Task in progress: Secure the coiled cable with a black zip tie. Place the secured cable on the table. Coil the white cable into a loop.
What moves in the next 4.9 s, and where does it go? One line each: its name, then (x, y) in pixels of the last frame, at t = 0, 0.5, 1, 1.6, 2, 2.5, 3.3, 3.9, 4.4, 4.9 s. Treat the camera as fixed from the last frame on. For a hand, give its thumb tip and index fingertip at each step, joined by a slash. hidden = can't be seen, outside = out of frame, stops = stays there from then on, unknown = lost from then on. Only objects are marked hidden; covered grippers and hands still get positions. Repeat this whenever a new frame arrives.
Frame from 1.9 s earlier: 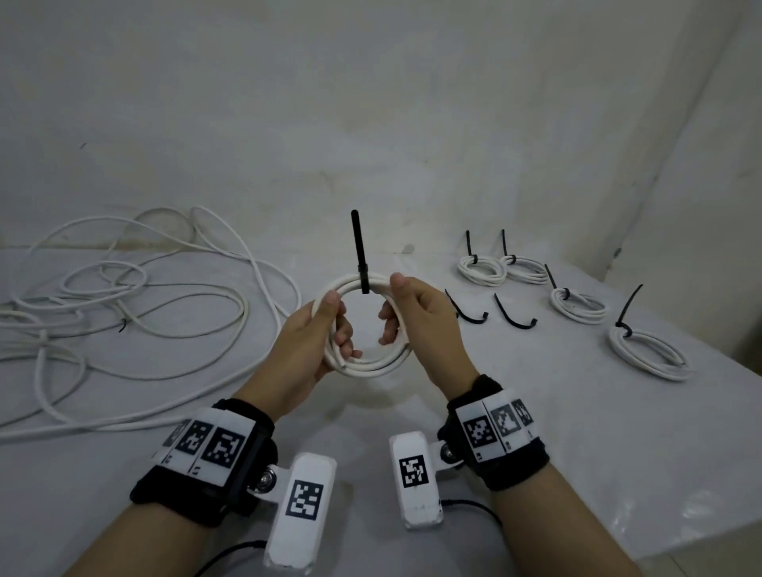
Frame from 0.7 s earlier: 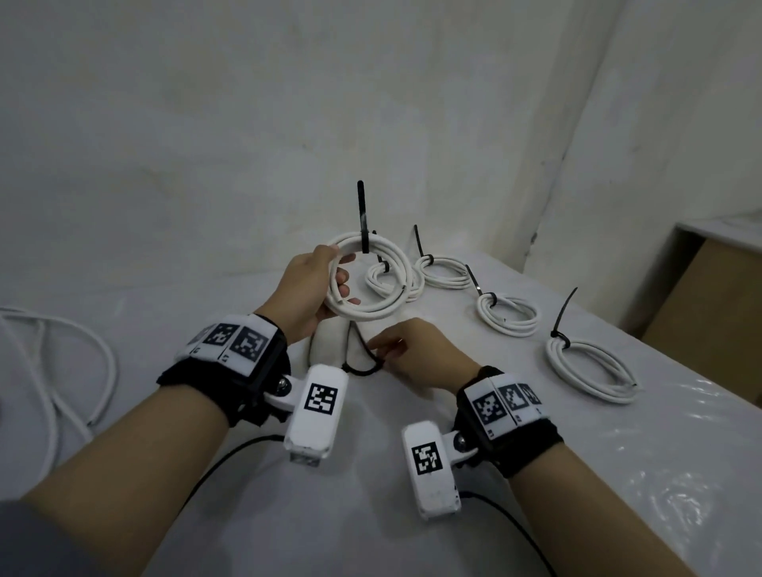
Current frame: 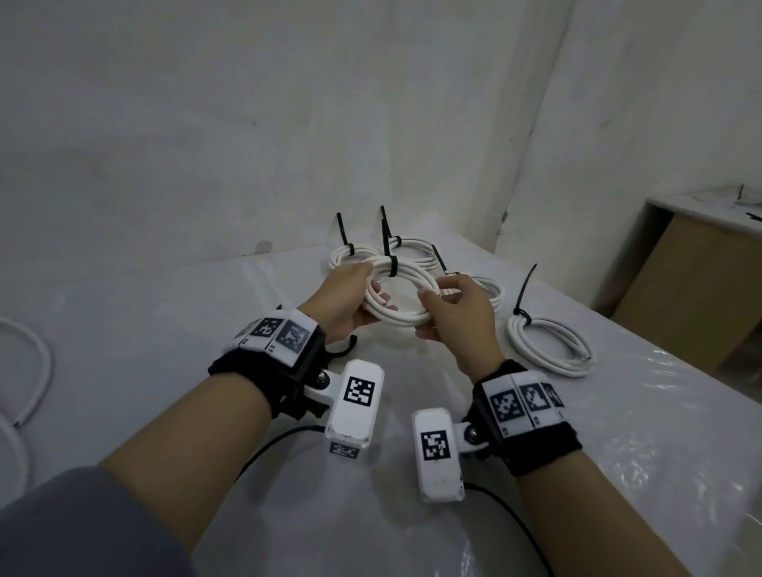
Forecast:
white cable coil with black zip tie: (400, 290) (399, 313) (388, 330) stops
white cable: (18, 434) (18, 434) (18, 434) (18, 434) outside outside outside hidden hidden outside
left hand: (372, 264)/(385, 271) (356, 410)/(365, 363) (316, 479)/(334, 399) outside outside outside unknown
right hand: (420, 289)/(429, 286) (427, 306)/(434, 304) (433, 274)/(433, 283) (17, 467)/outside (29, 506)/(14, 496) outside outside unknown

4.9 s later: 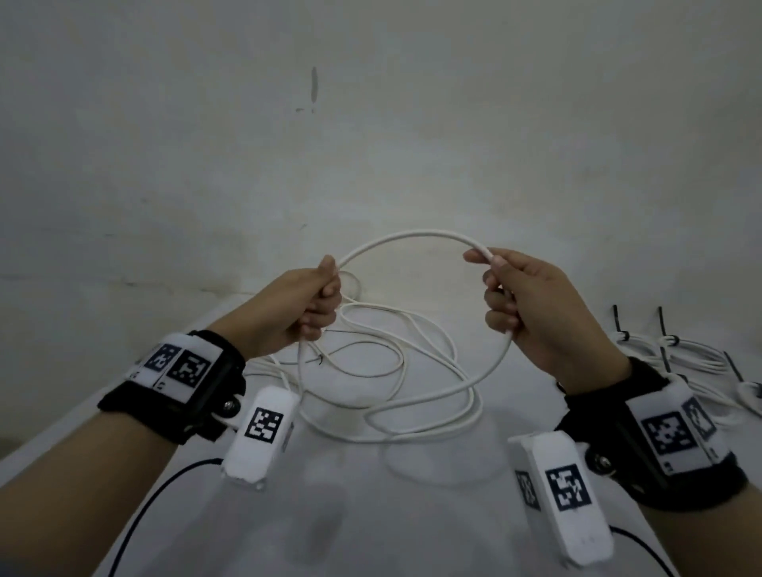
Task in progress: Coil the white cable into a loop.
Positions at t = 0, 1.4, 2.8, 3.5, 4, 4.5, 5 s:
white cable: (411, 321) (446, 400) (442, 371) (392, 333) (377, 336) (426, 368) (439, 386)
left hand: (337, 253)/(327, 293) (423, 319)/(436, 350) (412, 334)/(408, 365) (338, 307)/(343, 326) (335, 307)/(346, 324) (404, 329)/(411, 357) (430, 349)/(434, 378)
right hand: (494, 259)/(465, 259) (449, 362)/(438, 365) (460, 322)/(449, 333) (467, 354)/(465, 334) (444, 394)/(426, 390) (419, 393)/(426, 374) (457, 349)/(465, 352)

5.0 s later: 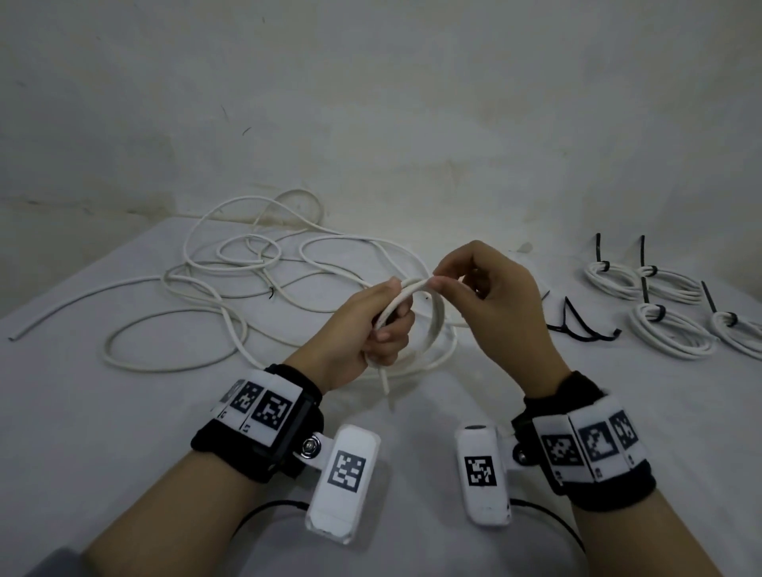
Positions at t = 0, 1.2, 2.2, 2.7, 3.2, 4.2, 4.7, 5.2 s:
white cable: (407, 321) (362, 272) (330, 259) (344, 262) (389, 296) (416, 323) (444, 287) (440, 288)
left hand: (397, 278)/(401, 312) (321, 230)/(316, 262) (264, 230)/(271, 255) (295, 217)/(313, 250) (376, 250)/(379, 286) (416, 277)/(413, 274) (370, 258)/(375, 317) (370, 284)/(377, 294)
right hand: (429, 277)/(439, 281) (428, 284)/(426, 306) (478, 263)/(482, 269) (401, 351)/(395, 349) (380, 334)/(395, 323) (443, 253)/(439, 300) (505, 227)/(512, 282) (512, 244)/(504, 292)

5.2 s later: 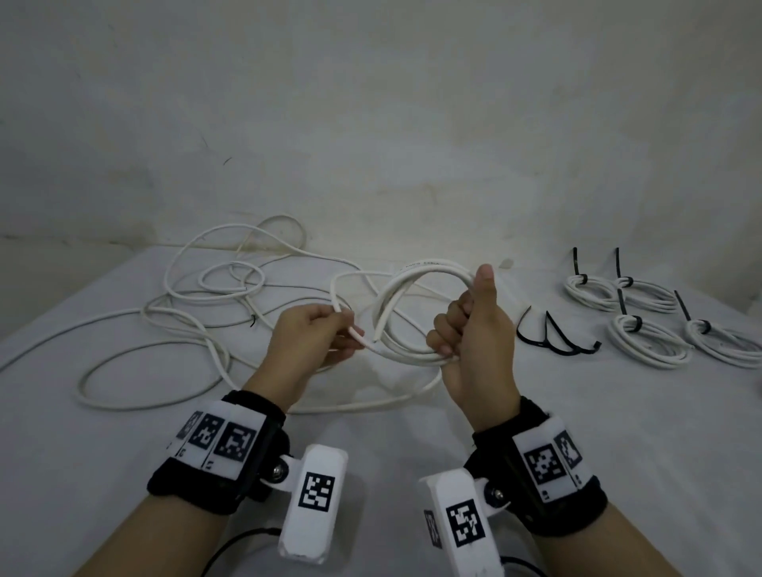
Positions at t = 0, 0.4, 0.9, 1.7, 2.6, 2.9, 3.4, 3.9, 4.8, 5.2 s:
white cable: (419, 312) (389, 305) (379, 326) (360, 337) (352, 313) (365, 315) (369, 320) (379, 325) (407, 302) (452, 283)
left hand: (350, 310)/(358, 320) (328, 270)/(340, 252) (352, 283)/(372, 263) (331, 263)/(331, 311) (317, 247)/(309, 295) (341, 263)/(355, 292) (340, 269)/(346, 279) (354, 271)/(362, 281) (402, 349)/(410, 345) (383, 299)/(399, 279)
right hand: (485, 267)/(480, 314) (444, 262)/(440, 307) (418, 272)/(426, 318) (379, 279)/(393, 298) (391, 285)/(372, 264) (397, 283)/(389, 253) (403, 279)/(383, 281) (431, 256)/(412, 307) (472, 236)/(460, 293) (534, 246)/(495, 291)

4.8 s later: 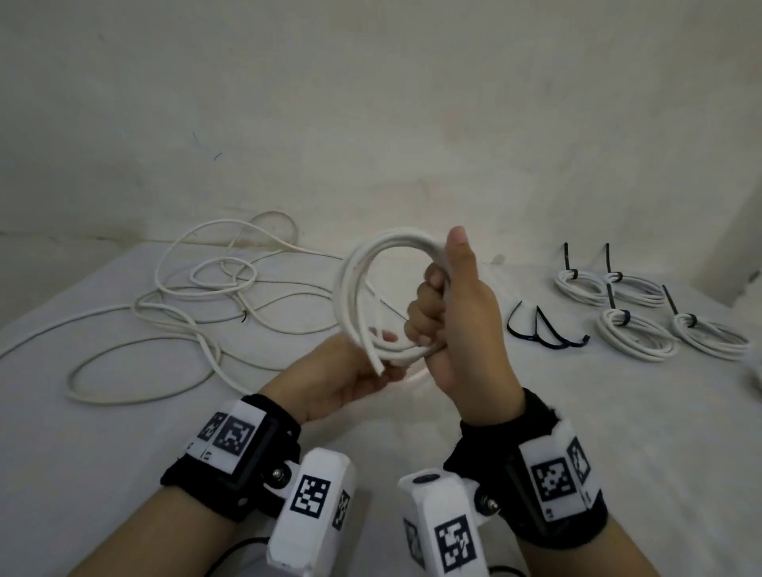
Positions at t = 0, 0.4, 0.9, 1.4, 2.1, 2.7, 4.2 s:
white cable: (395, 295) (439, 276) (411, 294) (395, 304) (387, 308) (374, 315) (374, 308)
left hand: (391, 343)/(399, 338) (371, 293)/(387, 273) (358, 283)/(372, 251) (354, 299)/(376, 284) (354, 299)/(369, 270) (354, 296)/(361, 269) (345, 282)/(361, 259)
right hand: (459, 229)/(446, 286) (521, 240)/(482, 284) (472, 247)/(455, 296) (453, 248)/(438, 301) (448, 256)/(417, 299) (428, 258)/(396, 280) (412, 271)/(391, 249)

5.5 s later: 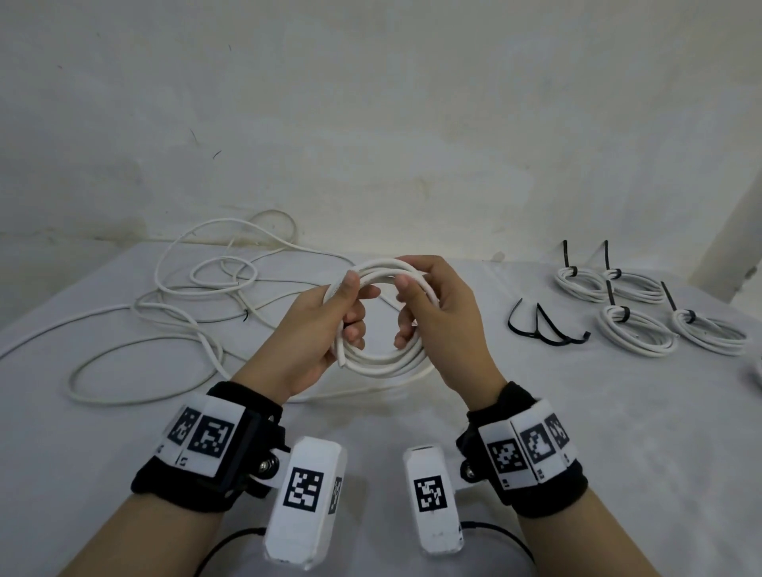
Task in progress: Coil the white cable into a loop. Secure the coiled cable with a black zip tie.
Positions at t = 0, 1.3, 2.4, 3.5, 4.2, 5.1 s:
white cable: (382, 316) (382, 334) (409, 375) (402, 398) (400, 390) (398, 399)
black zip tie: (510, 325) (508, 322) (452, 315) (430, 325) (410, 330) (411, 337)
left hand: (353, 265)/(380, 292) (357, 300)/(379, 282) (400, 333)/(427, 316) (425, 353)/(441, 341) (410, 333)/(428, 329) (416, 342)/(432, 344)
right hand: (399, 273)/(393, 270) (518, 310)/(520, 325) (429, 331)/(427, 336) (417, 328)/(418, 339) (424, 324)/(415, 306) (421, 329)/(408, 316)

